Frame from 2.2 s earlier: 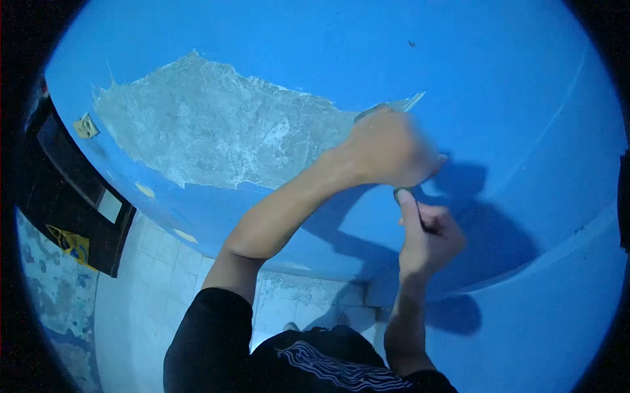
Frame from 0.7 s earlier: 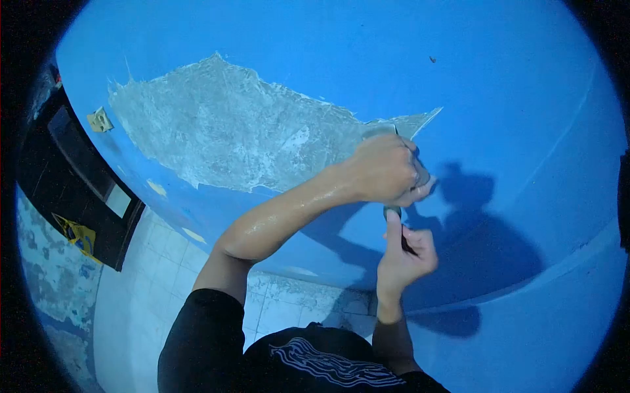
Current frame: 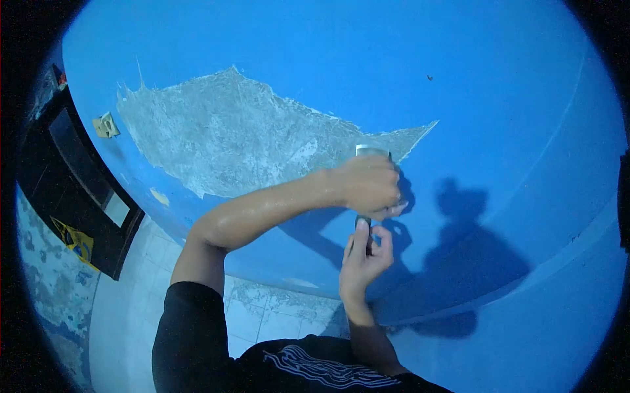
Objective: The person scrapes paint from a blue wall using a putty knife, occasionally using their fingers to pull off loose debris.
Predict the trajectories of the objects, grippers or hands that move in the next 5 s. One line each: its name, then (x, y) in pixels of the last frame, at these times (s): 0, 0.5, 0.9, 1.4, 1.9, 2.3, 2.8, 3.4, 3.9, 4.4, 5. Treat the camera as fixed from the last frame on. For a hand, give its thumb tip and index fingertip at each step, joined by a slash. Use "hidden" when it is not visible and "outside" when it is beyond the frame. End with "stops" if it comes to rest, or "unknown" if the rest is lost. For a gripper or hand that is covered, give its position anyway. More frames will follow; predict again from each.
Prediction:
putty knife with black handle: (365, 208) (370, 198) (377, 196) (378, 194) (386, 200) (391, 201) (384, 141) (376, 201) (359, 207) (353, 207) (368, 197)
left hand: (396, 207)/(379, 193) (404, 203)/(378, 187) (409, 201)/(383, 183) (408, 198)/(387, 183) (421, 204)/(395, 186) (427, 195)/(398, 182) (430, 136)/(395, 132) (411, 198)/(383, 191) (397, 206)/(371, 194) (388, 209)/(364, 193) (399, 207)/(378, 188)
right hand: (366, 221)/(364, 235) (368, 217)/(352, 229) (374, 216)/(359, 225) (376, 211)/(361, 230) (389, 214)/(379, 236) (393, 213)/(383, 231) (392, 168)/(400, 188) (376, 219)/(368, 227) (360, 218)/(344, 226) (354, 218)/(336, 225) (367, 213)/(348, 223)

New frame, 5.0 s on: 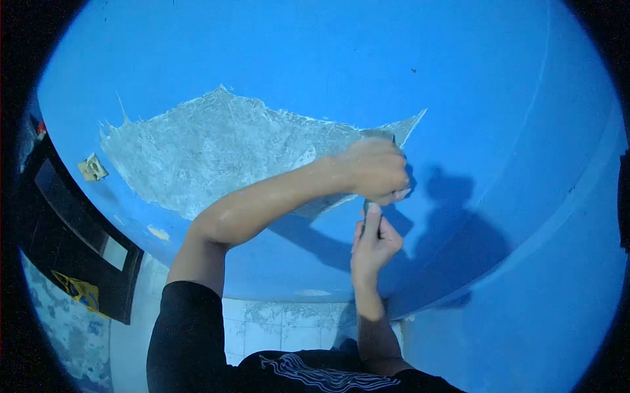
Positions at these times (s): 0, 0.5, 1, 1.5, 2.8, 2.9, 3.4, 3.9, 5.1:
putty knife with black handle: (373, 193) (371, 192) (370, 198) (367, 201) (367, 198) (368, 188) (377, 194) (381, 189) (396, 188)
left hand: (405, 196)/(381, 183) (403, 191)/(377, 179) (402, 199)/(374, 186) (403, 201)/(377, 187) (400, 189)/(372, 178) (399, 188)/(372, 177) (413, 183)/(386, 173) (412, 186)/(388, 176) (429, 179)/(407, 174)
right hand: (375, 208)/(358, 222) (373, 209)/(357, 221) (372, 212)/(358, 226) (369, 213)/(352, 232) (372, 206)/(361, 231) (373, 203)/(362, 229) (382, 203)/(376, 231) (385, 203)/(376, 220) (404, 207)/(394, 231)

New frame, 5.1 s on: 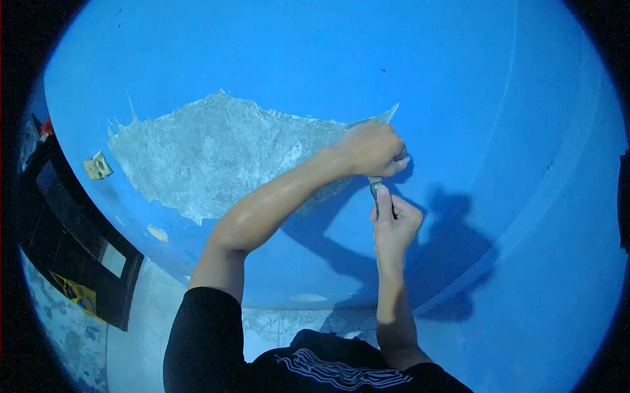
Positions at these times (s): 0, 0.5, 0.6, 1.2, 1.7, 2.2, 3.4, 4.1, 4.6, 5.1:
putty knife with black handle: (374, 176) (371, 173) (370, 161) (371, 184) (365, 183) (362, 173) (359, 183) (360, 176) (359, 173) (369, 179)
left hand: (405, 167)/(385, 164) (399, 168)/(382, 163) (401, 153)/(382, 148) (401, 167)/(379, 163) (396, 167)/(374, 164) (396, 162)/(371, 159) (390, 174)/(367, 165) (392, 169)/(371, 162) (391, 170)/(371, 162) (396, 165)/(374, 161)
right hand: (382, 191)/(375, 216) (380, 183)/(374, 209) (381, 174)/(377, 201) (376, 191)/(373, 216) (372, 191)/(371, 215) (370, 186)/(369, 213) (363, 192)/(358, 218) (367, 187)/(362, 213) (366, 189)/(364, 215) (373, 188)/(377, 212)

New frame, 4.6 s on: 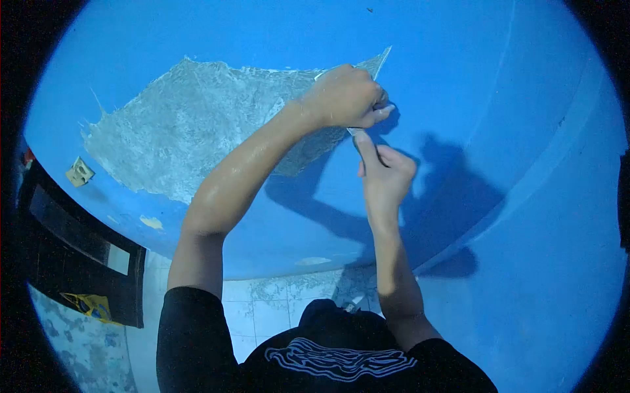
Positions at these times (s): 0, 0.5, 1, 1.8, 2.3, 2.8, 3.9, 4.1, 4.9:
putty knife with black handle: (351, 125) (364, 131) (378, 120) (373, 121) (376, 120) (375, 120) (377, 223) (396, 302) (332, 220)
left hand: (388, 119)/(364, 112) (393, 114)/(368, 111) (411, 94)/(384, 101) (406, 98)/(379, 101) (403, 96)/(373, 101) (403, 95)/(373, 99) (359, 201)/(350, 198) (278, 308)/(271, 306) (319, 265)/(330, 253)
right hand: (362, 143)/(362, 172) (370, 140)/(377, 168) (394, 132)/(404, 156) (386, 134)/(392, 161) (386, 132)/(395, 159) (385, 131)/(398, 160) (386, 234)/(386, 250) (398, 307)/(398, 316) (335, 248)/(327, 238)

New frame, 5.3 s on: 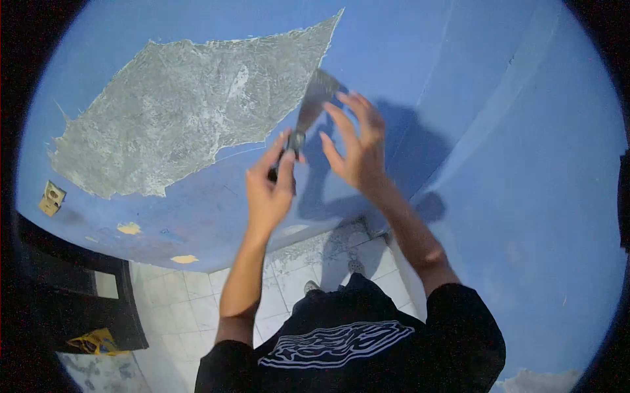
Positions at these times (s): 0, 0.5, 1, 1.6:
putty knife with black handle: (304, 123) (312, 77) (315, 73) (326, 57)
left hand: (292, 154)/(291, 134) (307, 91)/(299, 81) (312, 80)/(305, 73) (315, 70)/(315, 65)
right hand: (328, 135)/(329, 108) (293, 84)/(307, 75) (305, 81)/(310, 70) (305, 71)/(316, 57)

